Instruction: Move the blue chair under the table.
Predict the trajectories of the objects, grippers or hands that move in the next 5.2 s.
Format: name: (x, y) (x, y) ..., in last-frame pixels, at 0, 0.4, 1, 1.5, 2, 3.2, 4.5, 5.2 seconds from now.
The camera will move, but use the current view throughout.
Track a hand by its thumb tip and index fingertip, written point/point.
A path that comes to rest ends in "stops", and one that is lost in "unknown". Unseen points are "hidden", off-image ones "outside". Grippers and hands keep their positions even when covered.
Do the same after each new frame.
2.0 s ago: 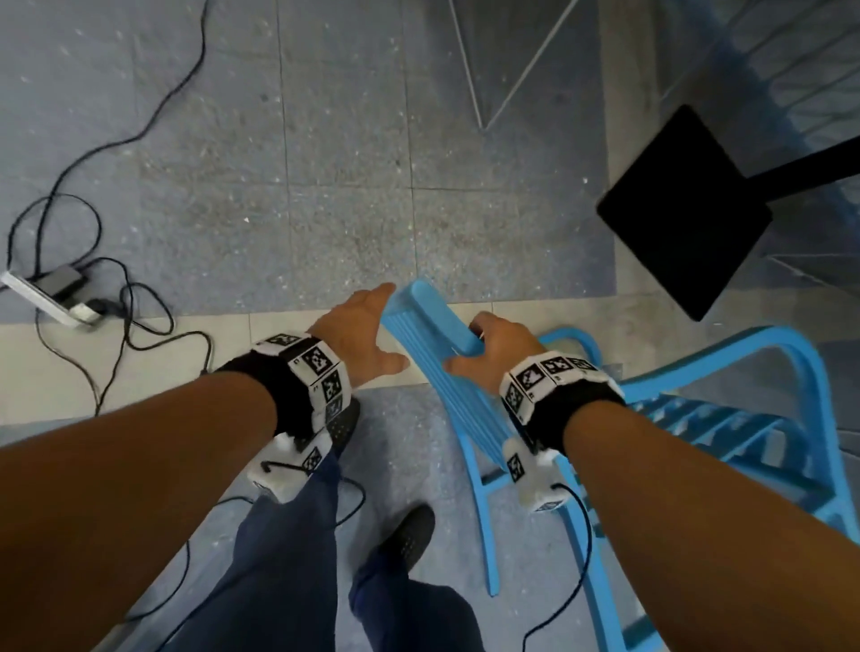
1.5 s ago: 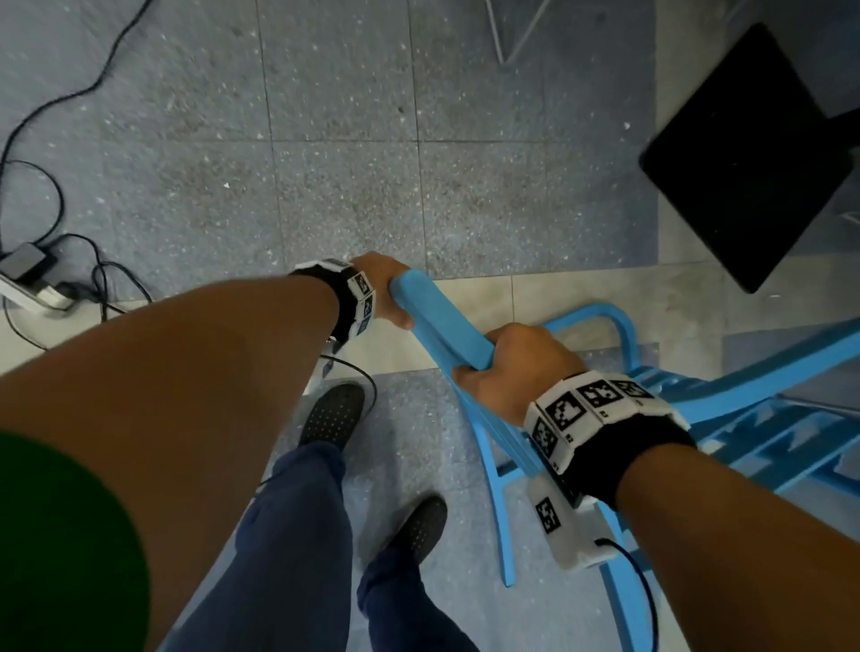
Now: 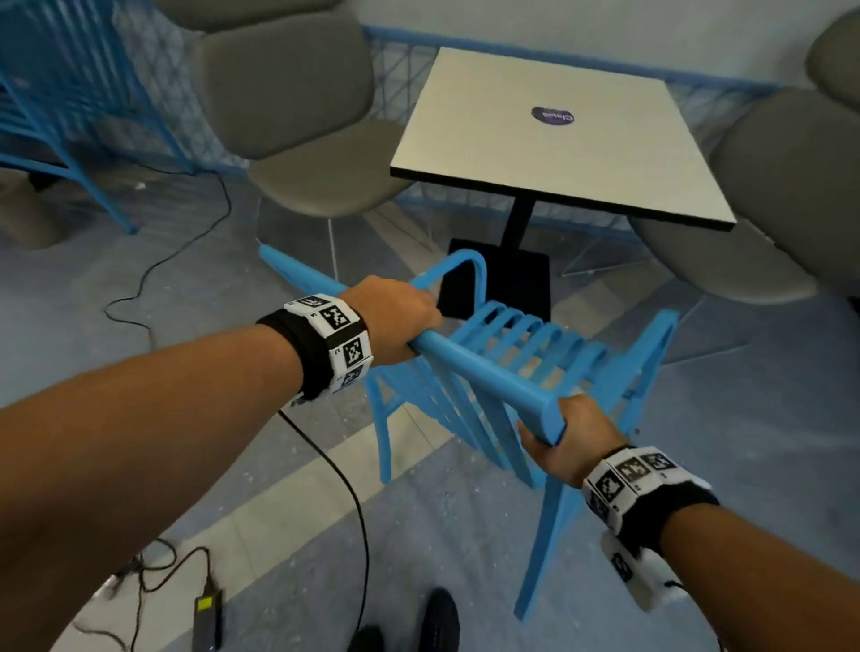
blue slatted chair: (504, 376) (495, 420) (512, 472) (513, 450) (502, 441) (504, 393) (512, 319) (511, 309)
left hand: (425, 349)/(422, 338) (411, 440)/(409, 420) (451, 529)/(447, 514) (393, 472)/(399, 443) (419, 504)/(407, 474) (522, 483)/(458, 461) (544, 320)/(488, 318) (589, 324)/(563, 311)
right hand: (522, 429)/(552, 444) (526, 548)/(522, 552) outside outside/(528, 593) (534, 617)/(547, 612) (587, 491)/(624, 482) (588, 328)/(617, 336) (588, 333)/(599, 330)

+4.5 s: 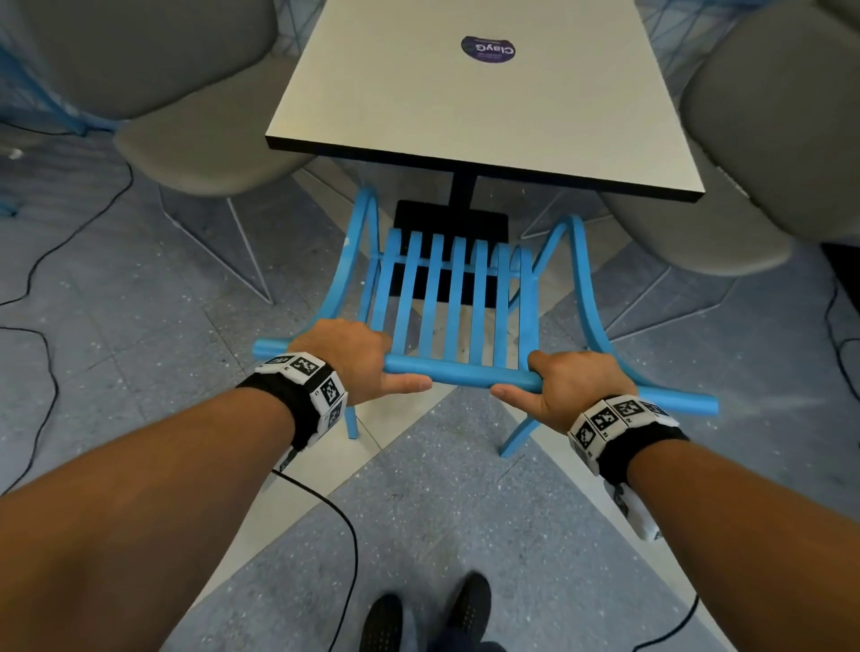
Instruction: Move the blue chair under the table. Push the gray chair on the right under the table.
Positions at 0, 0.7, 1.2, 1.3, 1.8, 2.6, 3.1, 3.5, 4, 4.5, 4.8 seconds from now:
left hand: (433, 385)/(369, 373) (482, 405)/(456, 374) unknown
right hand: (495, 389)/(539, 385) (490, 401)/(513, 383) unknown

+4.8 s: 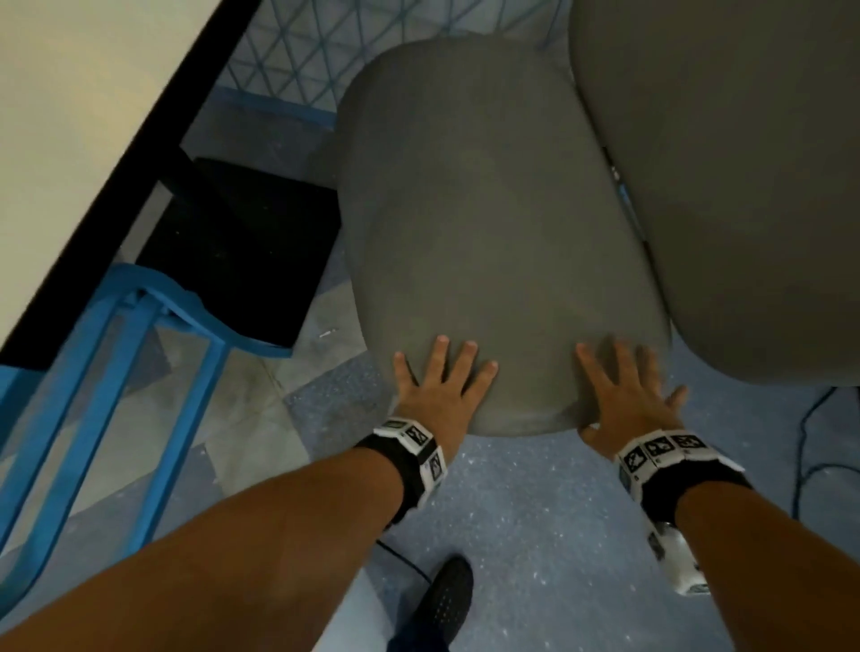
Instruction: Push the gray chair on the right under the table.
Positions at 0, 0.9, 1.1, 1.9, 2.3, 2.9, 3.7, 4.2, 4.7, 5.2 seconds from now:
left hand: (454, 425)/(493, 355) (433, 380)/(483, 313) (390, 405)/(441, 344) (360, 355)/(416, 309) (380, 354)/(410, 294) (334, 427)/(365, 369) (303, 327)/(328, 268) (299, 326)/(322, 273) (307, 328)/(323, 269) (281, 364)/(298, 295)
right hand: (576, 426)/(583, 343) (545, 373)/(552, 308) (510, 426)/(519, 360) (519, 396)/(516, 311) (503, 392)/(496, 311) (499, 416)/(482, 345) (446, 356)/(432, 288) (451, 353)/(425, 291) (449, 348)/(426, 284) (438, 369)/(440, 294)

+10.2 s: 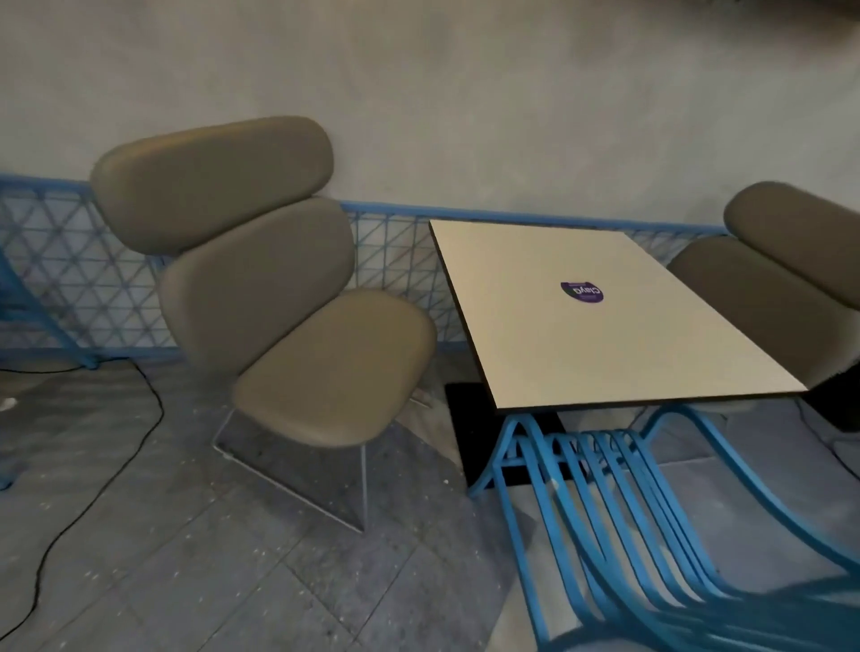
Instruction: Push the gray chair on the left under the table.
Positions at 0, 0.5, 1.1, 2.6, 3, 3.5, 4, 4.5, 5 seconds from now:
gray padded chair: (275, 296) (275, 296) (275, 296) (275, 296) (337, 370) (352, 375) (355, 372) (368, 362) (371, 356)

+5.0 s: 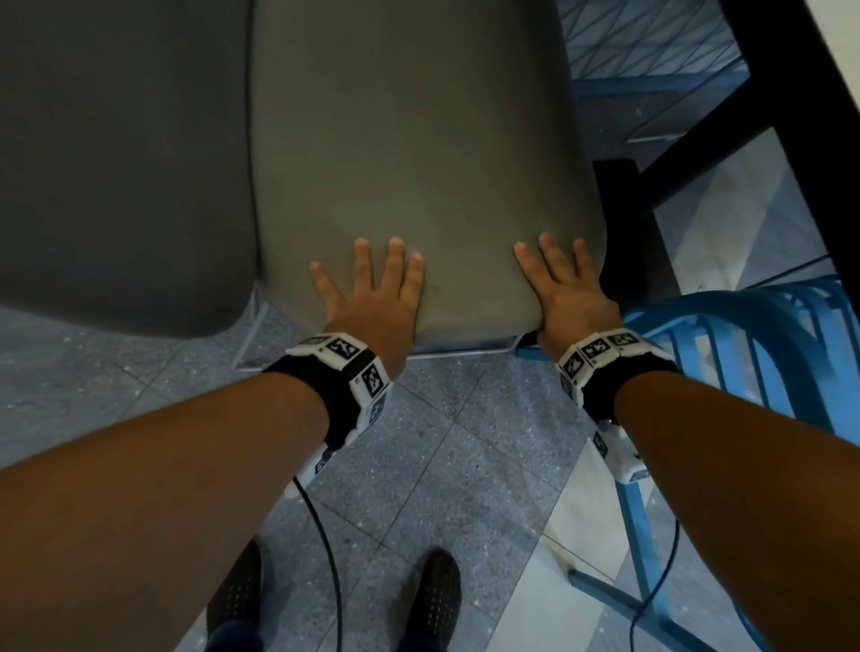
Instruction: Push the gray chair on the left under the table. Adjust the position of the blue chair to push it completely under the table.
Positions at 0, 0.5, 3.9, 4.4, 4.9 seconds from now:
gray padded chair: (322, 161) (350, 173) outside stops
left hand: (393, 327)/(414, 247) (407, 321)/(433, 239) unknown

